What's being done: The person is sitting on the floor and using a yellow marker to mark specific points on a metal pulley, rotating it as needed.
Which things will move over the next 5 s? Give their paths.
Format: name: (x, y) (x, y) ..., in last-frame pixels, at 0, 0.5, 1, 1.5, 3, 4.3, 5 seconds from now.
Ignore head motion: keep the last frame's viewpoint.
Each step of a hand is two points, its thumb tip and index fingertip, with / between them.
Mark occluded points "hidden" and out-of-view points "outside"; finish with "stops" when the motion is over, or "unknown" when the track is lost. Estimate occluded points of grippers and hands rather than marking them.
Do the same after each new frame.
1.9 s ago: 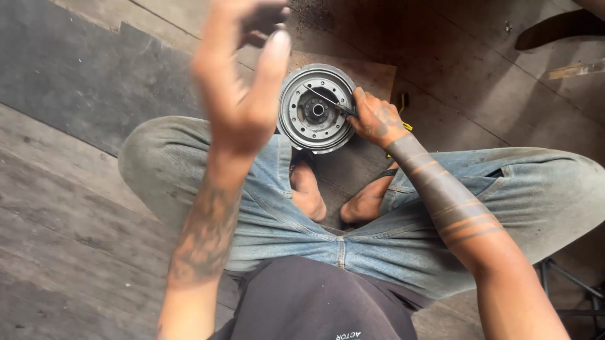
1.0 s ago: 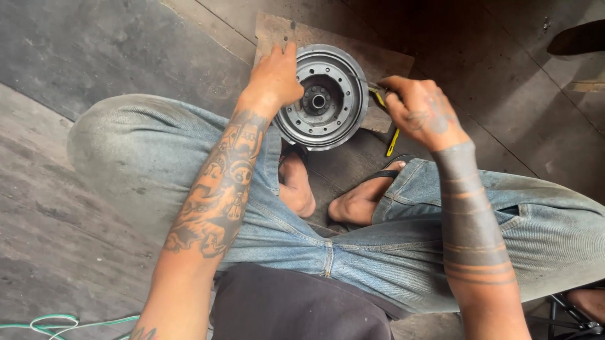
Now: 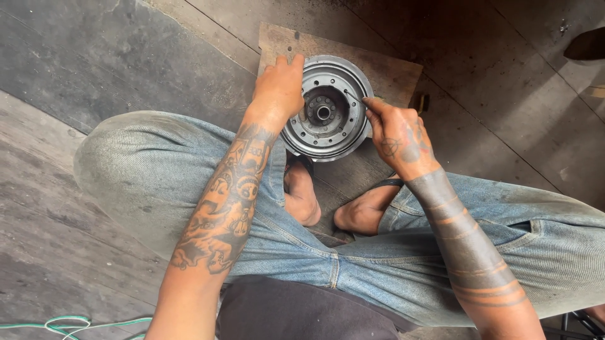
thin metal scraping tool: (361, 102) (360, 101) (359, 103) (355, 104) (360, 118) (357, 115) (353, 108)
right hand: (373, 115)/(368, 102) (372, 119)/(367, 103) (368, 119)/(362, 106) (362, 123)/(358, 108) (366, 132)/(359, 124) (364, 132)/(357, 119) (369, 123)/(359, 113)

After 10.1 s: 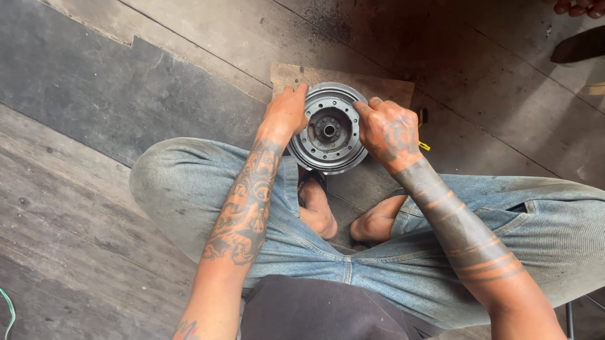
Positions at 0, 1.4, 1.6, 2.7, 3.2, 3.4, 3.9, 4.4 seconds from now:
thin metal scraping tool: (354, 106) (343, 108) (343, 107) (340, 111) stops
left hand: (298, 115)/(303, 89) (307, 127)/(301, 96) (307, 128)/(301, 96) (310, 138)/(292, 112) stops
right hand: (366, 115)/(364, 119) (360, 116)/(347, 111) (359, 120)/(346, 113) (353, 124)/(342, 115) (352, 127)/(339, 116) (351, 127)/(338, 117) (349, 129)/(336, 117) (356, 118)/(340, 115)

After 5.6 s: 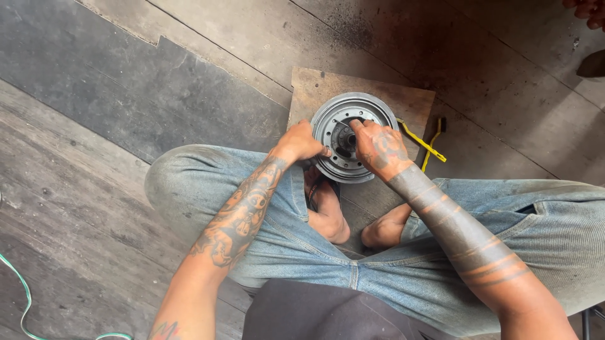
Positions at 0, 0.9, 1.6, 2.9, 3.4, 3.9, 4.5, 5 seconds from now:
round metal pulley: (353, 137) (356, 128) (359, 124) stops
thin metal scraping tool: (347, 125) (399, 85) (354, 130) (340, 134) (340, 134) (340, 135) (342, 129) (341, 127)
left hand: (328, 152)/(305, 132) (340, 141)/(313, 118) (326, 140)/(311, 115) (330, 141)/(316, 118) stops
right hand: (361, 138)/(357, 131) (382, 120)/(398, 102) (356, 146)/(350, 138) (347, 143)/(341, 133) (349, 139)/(341, 129) (346, 147)/(339, 130) (355, 137)/(343, 127) (352, 138)/(338, 127)

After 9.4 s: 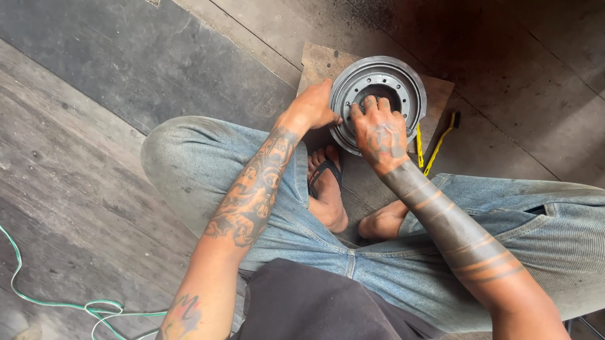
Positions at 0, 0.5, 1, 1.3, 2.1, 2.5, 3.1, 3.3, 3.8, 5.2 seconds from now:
thin metal scraping tool: (352, 107) (351, 107) (349, 106) (349, 106) (352, 108) (352, 108) (354, 118) (356, 120) (357, 120) (365, 93)
left hand: (341, 124)/(328, 95) (340, 124)/(328, 95) (338, 123)/(325, 94) (339, 124)/(325, 95) (339, 123)/(326, 95) (339, 122)/(327, 95) (344, 127)/(327, 100) (346, 127)/(327, 101) (349, 130)/(328, 105) (351, 93)/(356, 84)
right hand: (364, 116)/(358, 108) (363, 115)/(360, 113) (361, 117)/(356, 106) (360, 119)/(354, 106) (362, 123)/(354, 111) (364, 123)/(357, 110) (358, 125)/(356, 119) (359, 125)/(359, 120) (359, 123)/(357, 120) (377, 98)/(371, 94)

